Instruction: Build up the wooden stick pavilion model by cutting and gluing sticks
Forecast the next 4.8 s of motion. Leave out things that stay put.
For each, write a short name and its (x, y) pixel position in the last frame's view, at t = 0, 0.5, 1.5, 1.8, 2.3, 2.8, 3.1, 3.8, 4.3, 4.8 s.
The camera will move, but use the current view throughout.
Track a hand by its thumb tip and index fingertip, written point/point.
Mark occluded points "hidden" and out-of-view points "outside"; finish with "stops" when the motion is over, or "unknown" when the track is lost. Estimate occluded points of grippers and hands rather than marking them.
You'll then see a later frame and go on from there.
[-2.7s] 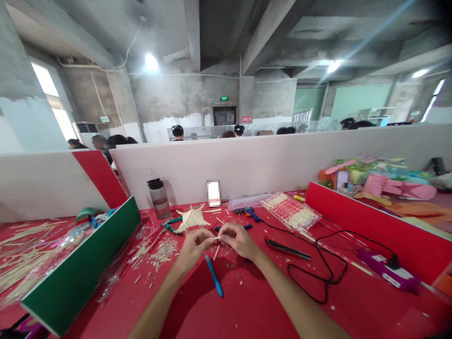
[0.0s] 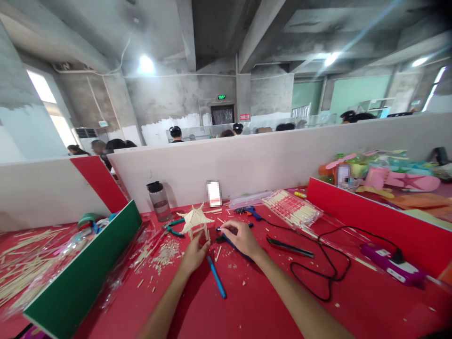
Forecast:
short wooden stick: (218, 230) (216, 234) (206, 231) (205, 231) (206, 231) (205, 230) (205, 229) stops
left hand: (213, 241)/(210, 233) (211, 242)/(205, 253) (210, 245)/(211, 249) (208, 244)/(214, 243) (208, 245)/(212, 242) (185, 252)/(191, 255) (185, 240)/(198, 226) (190, 241)/(204, 230) (190, 240)/(201, 225) (189, 240)/(199, 227)
right hand: (222, 228)/(220, 231) (221, 229)/(219, 231) (209, 229)/(207, 232) (207, 230)/(206, 232) (207, 231)/(206, 232) (206, 230)/(206, 232) (206, 230)/(205, 232) (209, 230)/(207, 230) (206, 232)/(203, 233) (205, 232)/(203, 233)

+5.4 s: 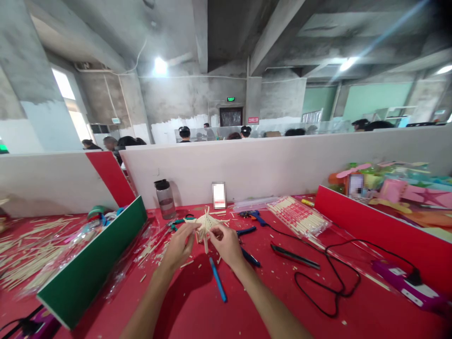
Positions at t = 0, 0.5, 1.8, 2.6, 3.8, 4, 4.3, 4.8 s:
right hand: (211, 233)/(209, 234) (207, 235)/(205, 237) (233, 243)/(235, 236) (239, 247)/(236, 235) (215, 260)/(224, 265) (244, 228)/(245, 229) (258, 226)/(256, 222) (260, 226)/(262, 223)

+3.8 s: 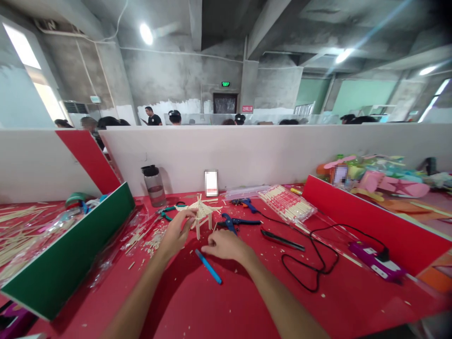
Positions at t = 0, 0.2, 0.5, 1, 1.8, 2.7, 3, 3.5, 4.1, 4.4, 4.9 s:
short wooden stick: (196, 213) (197, 213) (192, 213) (188, 211) (175, 207) (194, 214) stops
blue hot glue gun: (246, 203) (246, 203) (246, 203) (247, 206) (252, 194) (249, 191) (239, 205) (224, 215) stops
left hand: (192, 219)/(195, 220) (192, 219)/(195, 219) (189, 215)/(190, 216) (187, 213)/(188, 214) (174, 207)/(175, 208) (190, 215)/(193, 215) (189, 215)/(193, 215) (189, 213)/(190, 215) stops
right hand: (206, 246)/(214, 250) (235, 215)/(236, 216) (248, 213)/(246, 209) (250, 213)/(252, 210) (261, 202)/(262, 202) (248, 206)/(251, 208) (237, 208)/(235, 218) (220, 216)/(222, 225) stops

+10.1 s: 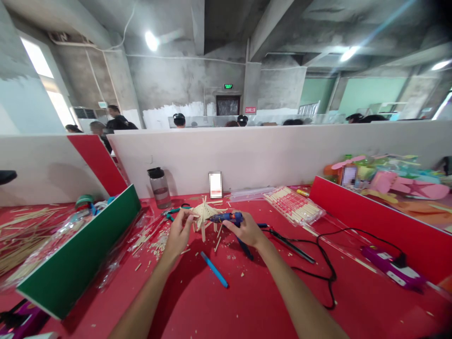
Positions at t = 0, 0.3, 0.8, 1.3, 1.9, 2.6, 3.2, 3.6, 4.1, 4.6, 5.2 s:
blue hot glue gun: (230, 218) (230, 218) (230, 217) (232, 218) (234, 222) (239, 227) (252, 194) (259, 193) (258, 202) (255, 212) (258, 213)
right hand: (224, 221)/(230, 225) (223, 221)/(229, 224) (224, 221)/(230, 225) (227, 220)/(232, 225) (230, 224)/(230, 234) (238, 241)/(235, 237) (255, 209)/(250, 203) (255, 206)/(254, 200) (258, 211)/(260, 205) (261, 218)/(262, 217) (246, 205)/(243, 203)

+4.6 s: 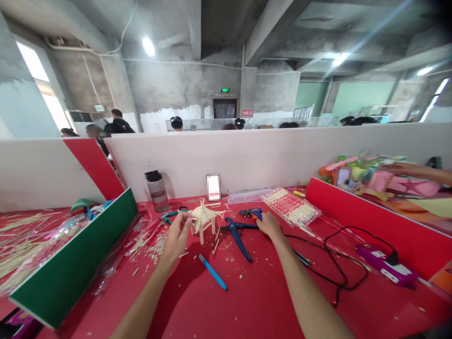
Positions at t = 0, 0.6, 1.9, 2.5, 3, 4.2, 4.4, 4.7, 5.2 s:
short wooden stick: (196, 218) (195, 218) (204, 224) stops
left hand: (192, 218)/(193, 220) (191, 218)/(192, 219) (203, 226)/(202, 229) (191, 218)/(193, 220) (197, 221)/(197, 221) stops
right hand: (258, 219)/(260, 218) (244, 207)/(241, 205) (208, 228)/(205, 229) (212, 225)/(209, 226) (209, 223)/(206, 224) (206, 223)/(204, 225) (209, 222)/(205, 222) (214, 219)/(209, 221) (212, 229)/(210, 233)

